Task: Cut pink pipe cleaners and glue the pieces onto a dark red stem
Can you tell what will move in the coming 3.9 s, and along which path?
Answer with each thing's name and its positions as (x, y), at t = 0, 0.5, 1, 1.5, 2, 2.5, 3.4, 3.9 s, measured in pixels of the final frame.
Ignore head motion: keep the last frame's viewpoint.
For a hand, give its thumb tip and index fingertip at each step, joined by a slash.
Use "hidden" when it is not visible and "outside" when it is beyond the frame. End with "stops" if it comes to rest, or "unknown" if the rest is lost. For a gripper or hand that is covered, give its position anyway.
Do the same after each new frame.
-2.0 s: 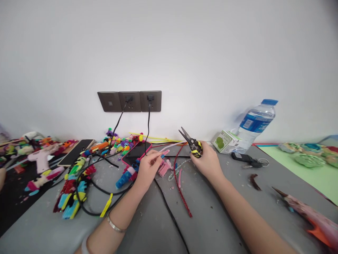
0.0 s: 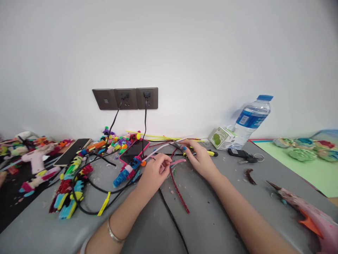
short pink pipe cleaner piece: (177, 162) (171, 159) (170, 159) (171, 161) (172, 155) (172, 158) (176, 175) (175, 161)
left hand: (166, 167)/(172, 165) (165, 162)/(166, 158) (169, 159)/(168, 160) (169, 157)/(165, 157) (167, 157)/(161, 157) (169, 158)/(162, 156) (180, 181)/(167, 168) (176, 164)/(170, 163)
right hand: (185, 149)/(179, 145) (173, 155)/(173, 157) (172, 158)/(174, 164) (173, 162)/(175, 165) (179, 157)/(178, 154) (177, 156)/(177, 158) (177, 171)/(177, 172) (176, 159)/(173, 155)

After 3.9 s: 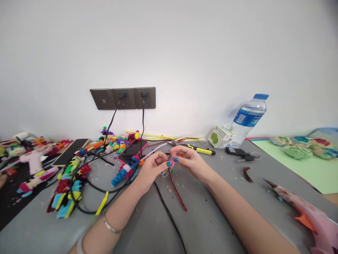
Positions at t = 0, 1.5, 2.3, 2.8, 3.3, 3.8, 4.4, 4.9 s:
left hand: (174, 163)/(167, 162) (167, 161)/(168, 162) (165, 159)/(167, 159) (168, 162)/(169, 166) (165, 158)/(165, 165) (167, 162)/(168, 164) (167, 161)/(164, 167) (168, 159)/(165, 165)
right hand: (173, 158)/(170, 154) (172, 156)/(172, 154) (171, 153)/(172, 157) (168, 157)/(171, 161) (170, 156)/(171, 160) (170, 155)/(172, 161) (170, 155)/(173, 161) (180, 145)/(176, 153)

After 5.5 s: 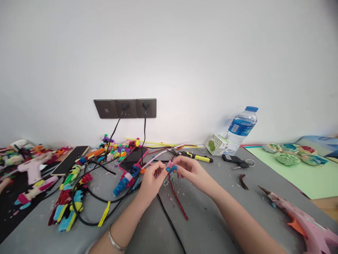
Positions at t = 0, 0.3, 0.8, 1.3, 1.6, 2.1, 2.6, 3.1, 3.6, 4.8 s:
short pink pipe cleaner piece: (170, 164) (167, 162) (167, 163) (168, 163) (169, 164) (170, 166) (170, 166) (166, 162) (161, 158) (163, 160)
pink hot glue gun with orange trigger: (300, 217) (300, 217) (300, 217) (300, 217) (300, 217) (300, 217) (255, 190) (222, 170) (198, 155) (195, 163)
left hand: (169, 166)/(164, 175) (167, 165)/(165, 172) (168, 165)/(164, 174) (169, 167)/(165, 175) (168, 167)/(165, 174) (167, 171)/(166, 175) (168, 170)/(166, 175) (165, 166)/(164, 172) (159, 163)/(158, 167) (160, 164)/(159, 169)
right hand: (174, 162)/(175, 166) (167, 163)/(168, 166) (169, 163)/(170, 166) (170, 163)/(171, 166) (173, 164)/(173, 166) unknown

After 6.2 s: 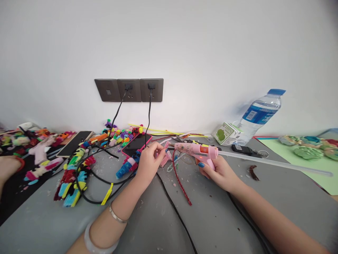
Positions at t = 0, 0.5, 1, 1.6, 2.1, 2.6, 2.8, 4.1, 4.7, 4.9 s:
black and yellow scissors: (191, 147) (191, 147) (191, 147) (191, 147) (191, 147) (191, 147) (191, 147) (297, 111) (204, 148) (206, 148)
short pink pipe cleaner piece: (166, 145) (166, 145) (166, 145) (166, 144) (168, 145) (168, 145) (168, 145) (172, 149) (165, 142) (164, 142)
pink hot glue gun with orange trigger: (201, 151) (201, 151) (205, 148) (271, 142) (290, 169) (311, 200) stops
left hand: (164, 149)/(163, 154) (164, 149)/(163, 154) (164, 149)/(164, 154) (164, 149)/(165, 152) (165, 150)/(166, 152) (166, 149)/(166, 153) (165, 150)/(166, 154) (169, 152)/(170, 156) (164, 143)/(163, 151) (163, 142)/(162, 152)
right hand: (196, 163)/(206, 174) (196, 163)/(201, 171) (200, 159)/(202, 169) (264, 148)/(248, 159) unknown

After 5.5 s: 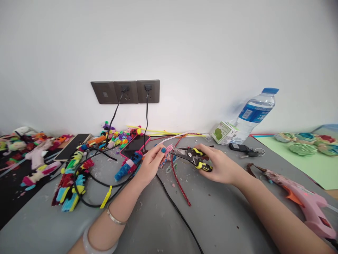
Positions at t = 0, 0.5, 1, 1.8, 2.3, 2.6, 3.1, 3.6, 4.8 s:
short pink pipe cleaner piece: (169, 149) (171, 150) (171, 150) (171, 151) (170, 150) (170, 147) (169, 149) (168, 148) (163, 145)
left hand: (166, 148)/(164, 159) (166, 149)/(163, 160) (168, 150)/(164, 162) (167, 154)/(162, 163) (165, 148)/(163, 159) (171, 154)/(167, 148) (164, 151)/(166, 150) (164, 150)/(164, 149) (159, 148)/(160, 148)
right hand: (200, 167)/(192, 154) (201, 168)/(193, 155) (202, 168)/(195, 158) (200, 170)/(195, 162) (201, 171)/(198, 163) (201, 169)/(199, 162) (201, 169)/(198, 161) (200, 168)/(197, 161) (200, 164)/(199, 157)

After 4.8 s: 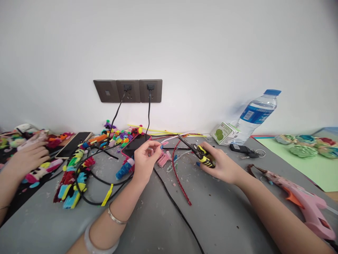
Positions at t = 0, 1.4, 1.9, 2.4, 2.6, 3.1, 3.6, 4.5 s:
black and yellow scissors: (199, 152) (194, 156) (196, 151) (199, 147) (196, 152) (191, 156) (191, 157) (190, 153)
short pink pipe cleaner piece: (164, 144) (170, 148) (161, 145) (157, 143) (155, 144) (153, 145) (155, 146) (166, 145)
left hand: (161, 147)/(162, 148) (165, 150)/(166, 151) (157, 142)/(163, 144) (153, 140)/(160, 144) (152, 139)/(158, 143) (150, 138)/(153, 149) (155, 139)/(156, 152) (164, 148)/(166, 152)
right hand: (201, 164)/(200, 156) (201, 166)/(200, 160) (202, 160)/(198, 154) (202, 156)/(200, 152) (199, 160)/(198, 157) (198, 163)/(192, 157) (199, 164)/(193, 157) (198, 163)/(192, 154)

